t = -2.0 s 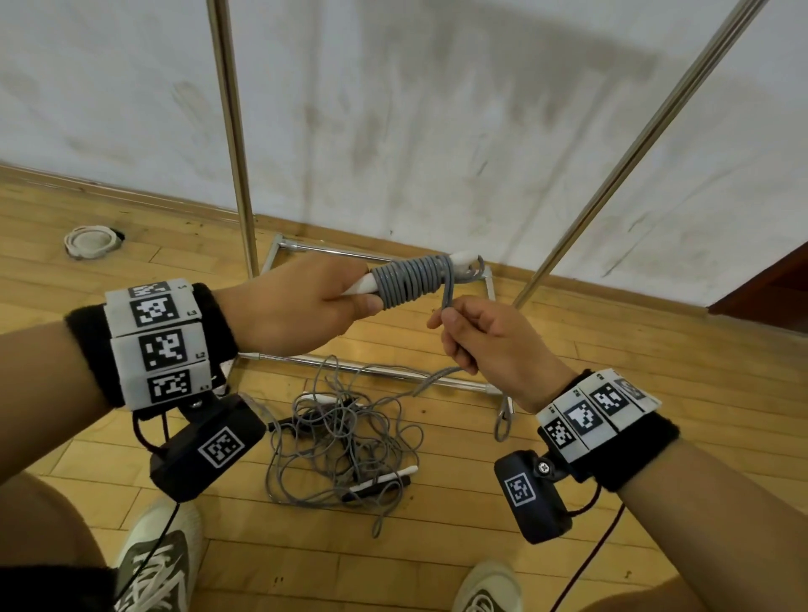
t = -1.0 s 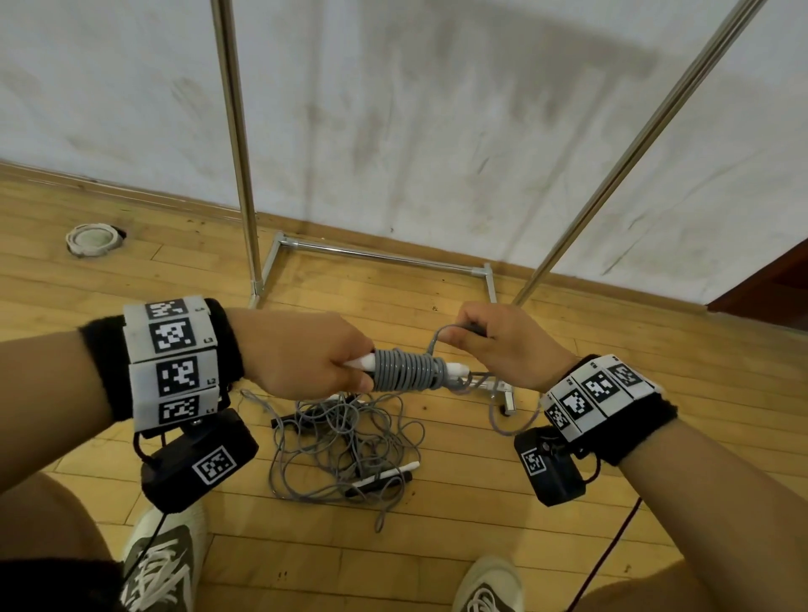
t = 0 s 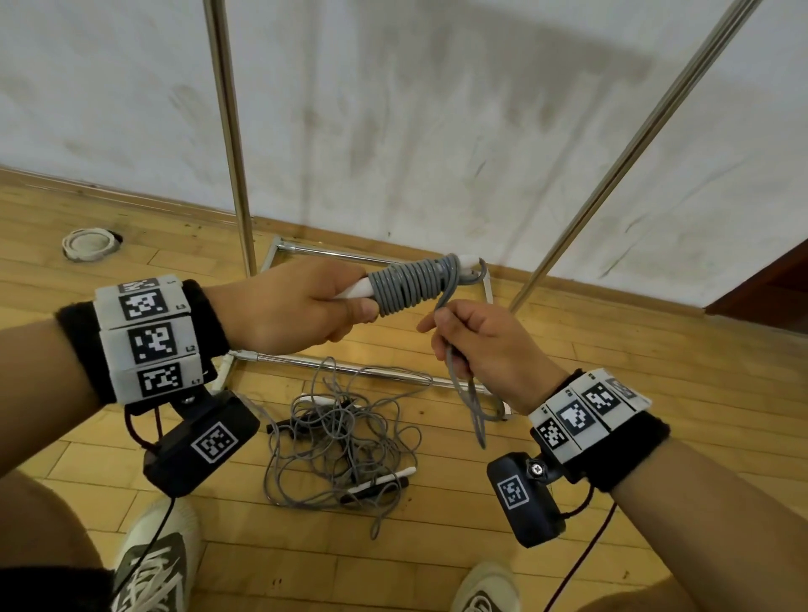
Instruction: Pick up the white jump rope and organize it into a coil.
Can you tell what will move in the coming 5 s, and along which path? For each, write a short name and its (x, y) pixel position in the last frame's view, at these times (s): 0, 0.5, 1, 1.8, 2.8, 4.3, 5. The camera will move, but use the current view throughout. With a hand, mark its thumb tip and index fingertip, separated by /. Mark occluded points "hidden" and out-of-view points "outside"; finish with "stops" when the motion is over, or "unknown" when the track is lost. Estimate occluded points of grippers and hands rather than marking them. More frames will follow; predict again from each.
white-handled jump rope with grey cord: (408, 284) (407, 303) (397, 368) (400, 316) (378, 304) (322, 254) (316, 252)
left hand: (379, 304)/(364, 318) (369, 320)/(353, 332) (359, 373)/(332, 379) (380, 334)/(359, 346) (394, 315)/(390, 306) (332, 263)/(321, 257) (323, 258)/(316, 251)
right hand: (436, 313)/(422, 333) (426, 327)/(411, 347) (423, 352)/(426, 350) (421, 322)/(424, 291) (391, 323)/(390, 293) (432, 320)/(447, 302) (436, 332)/(432, 342)

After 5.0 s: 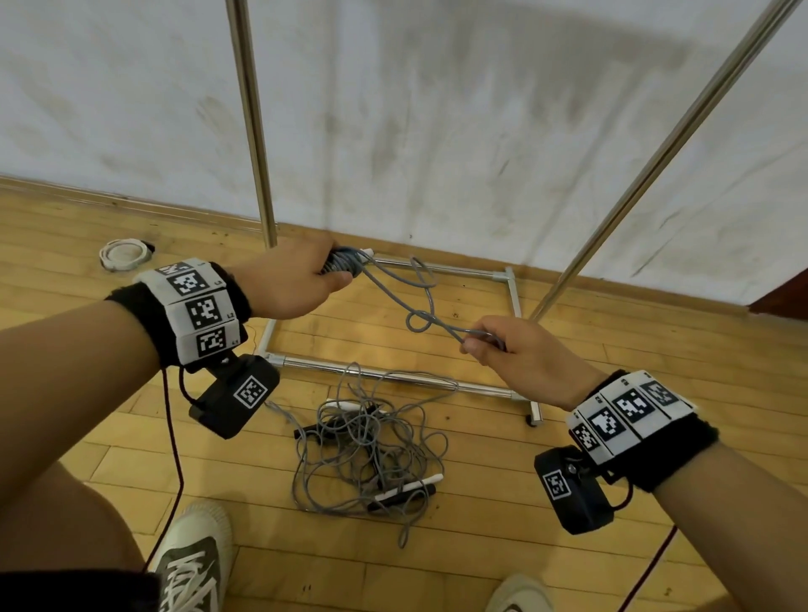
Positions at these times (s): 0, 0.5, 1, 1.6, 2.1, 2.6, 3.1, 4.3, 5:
white-handled jump rope with grey cord: (342, 261) (335, 256) (391, 277) (384, 268) (376, 256) (320, 221) (369, 261) (429, 343) (417, 368)
left hand: (350, 268)/(342, 260) (343, 265)/(329, 263) (401, 288)/(393, 272) (393, 280)/(388, 263) (390, 266)/(381, 254) (333, 228)/(318, 223) (380, 275)/(372, 257) (439, 354)/(463, 329) (426, 384)/(399, 362)
right hand: (466, 342)/(462, 351) (480, 359)/(486, 373) (464, 335)/(491, 297) (432, 339)/(434, 318) (432, 330)/(429, 333) (468, 355)/(446, 357) (443, 383)/(451, 313) (439, 366)/(443, 378) (429, 315)/(454, 336)

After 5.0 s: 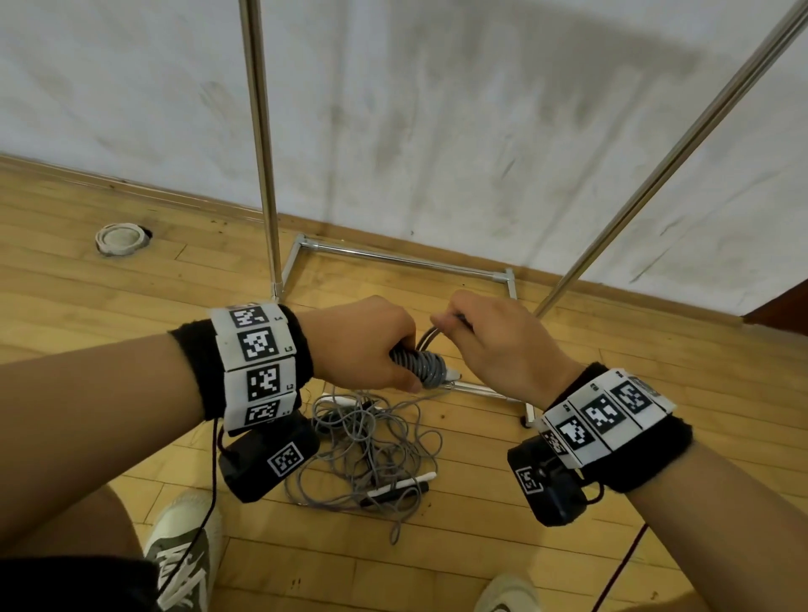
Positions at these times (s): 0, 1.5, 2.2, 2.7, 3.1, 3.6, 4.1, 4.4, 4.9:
white-handled jump rope with grey cord: (419, 366) (421, 300) (386, 256) (365, 248) (342, 236) (352, 253) (397, 303) (417, 328) (400, 395)
left hand: (427, 382)/(401, 360) (427, 264)/(449, 289) (416, 261)/(392, 272) (397, 246)/(369, 275) (371, 224)/(345, 262) (380, 217)/(374, 247) (436, 344)/(409, 325) (443, 367)/(425, 335) (413, 424)/(390, 399)
right hand: (433, 314)/(457, 336) (434, 312)/(434, 282) (417, 322)/(409, 319) (437, 309)/(443, 315) (455, 316)/(440, 305) (432, 326)/(410, 348) (446, 343)/(437, 336) (443, 341)/(436, 329) (424, 354)/(425, 356)

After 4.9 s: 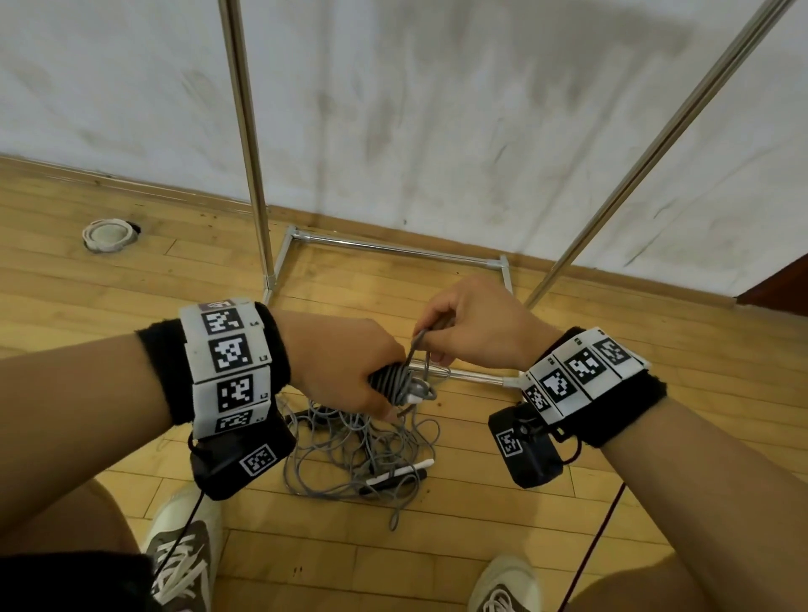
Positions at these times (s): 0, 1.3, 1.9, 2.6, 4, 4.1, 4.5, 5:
white-handled jump rope with grey cord: (393, 382) (402, 281) (402, 291) (392, 323) (397, 335) (395, 336) (385, 328) (398, 283)
left hand: (405, 411)/(382, 386) (428, 302)/(410, 269) (425, 307)/(415, 282) (418, 259)/(418, 298) (431, 280)/(419, 300) (430, 282)/(417, 301) (433, 271)/(417, 296) (427, 302)/(409, 295)
right hand: (415, 341)/(416, 343) (434, 270)/(440, 268) (434, 277)/(439, 266) (426, 282)/(426, 268) (435, 283)/(436, 271) (431, 281)/(435, 274) (434, 283)/(426, 262) (435, 290)/(438, 280)

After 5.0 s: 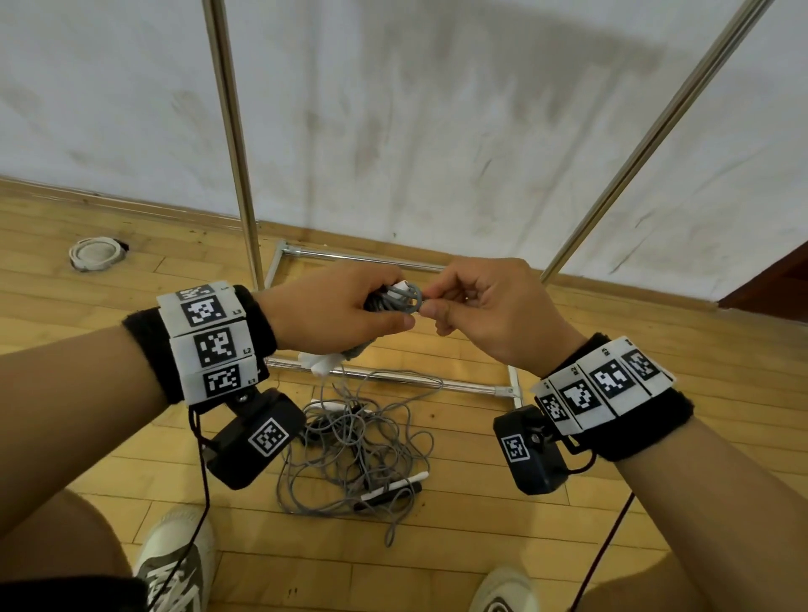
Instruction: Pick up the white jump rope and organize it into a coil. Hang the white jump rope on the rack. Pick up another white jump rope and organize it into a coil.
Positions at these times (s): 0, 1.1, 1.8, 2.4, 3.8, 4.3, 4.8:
white-handled jump rope with grey cord: (388, 300) (405, 285) (376, 278) (452, 306) outside outside hidden
left hand: (416, 318)/(398, 312) (416, 288)/(418, 294) (390, 288)/(403, 280) (458, 220)/(460, 240) outside outside (384, 333)/(382, 332)
right hand: (423, 307)/(426, 297) (430, 282)/(435, 300) (429, 291)/(449, 320) (503, 200)/(501, 220) outside outside (414, 344)/(416, 333)

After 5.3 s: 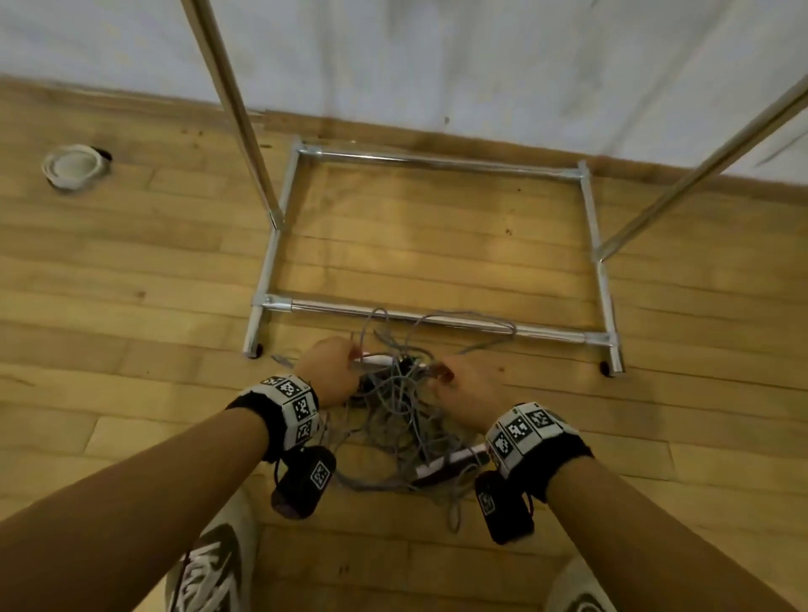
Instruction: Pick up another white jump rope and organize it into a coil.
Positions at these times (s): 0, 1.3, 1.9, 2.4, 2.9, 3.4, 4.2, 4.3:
white-handled jump rope with grey cord: (395, 414) (448, 333) hidden hidden hidden hidden outside outside
left hand: (356, 367)/(358, 364) (405, 280)/(404, 290) (682, 263)/(612, 156) (489, 297)/(468, 349) (440, 245)/(430, 303) (673, 213)/(599, 298) (433, 259)/(411, 305) (471, 262)/(452, 306)
right hand: (427, 380)/(424, 378) (490, 239)/(493, 269) (712, 142)/(711, 170) unknown

